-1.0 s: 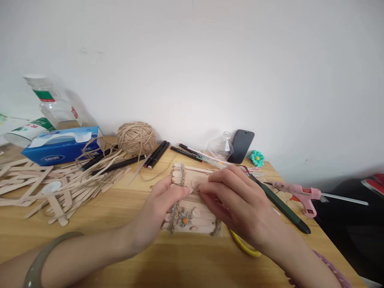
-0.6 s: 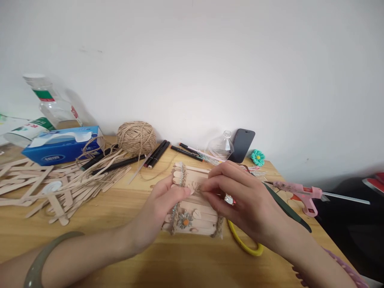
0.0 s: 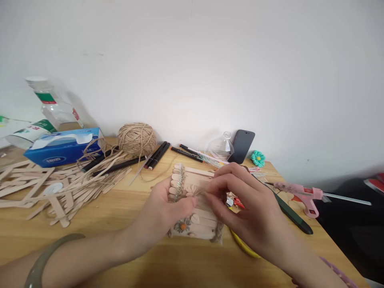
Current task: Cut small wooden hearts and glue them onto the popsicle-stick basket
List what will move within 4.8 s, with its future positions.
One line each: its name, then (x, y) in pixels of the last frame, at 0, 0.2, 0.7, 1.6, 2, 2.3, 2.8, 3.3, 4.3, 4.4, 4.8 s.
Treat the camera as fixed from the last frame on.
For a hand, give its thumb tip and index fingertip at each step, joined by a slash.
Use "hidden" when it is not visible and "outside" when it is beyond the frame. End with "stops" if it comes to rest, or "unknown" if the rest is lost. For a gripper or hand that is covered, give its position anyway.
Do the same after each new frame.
left hand: (198, 195)/(198, 189) (198, 196)/(199, 190) (199, 197)/(197, 188) (199, 201)/(205, 186) (196, 204)/(206, 188) (194, 204)/(207, 186) (195, 207)/(207, 190) (191, 204)/(201, 190) (192, 208)/(202, 194) stops
right hand: (212, 191)/(209, 200) (212, 199)/(204, 202) (209, 205)/(201, 201) (210, 210)/(201, 201) (212, 215)/(202, 208) (213, 213)/(202, 207) (212, 215)/(201, 210) (214, 212)/(206, 208) (206, 196)/(199, 203) stops

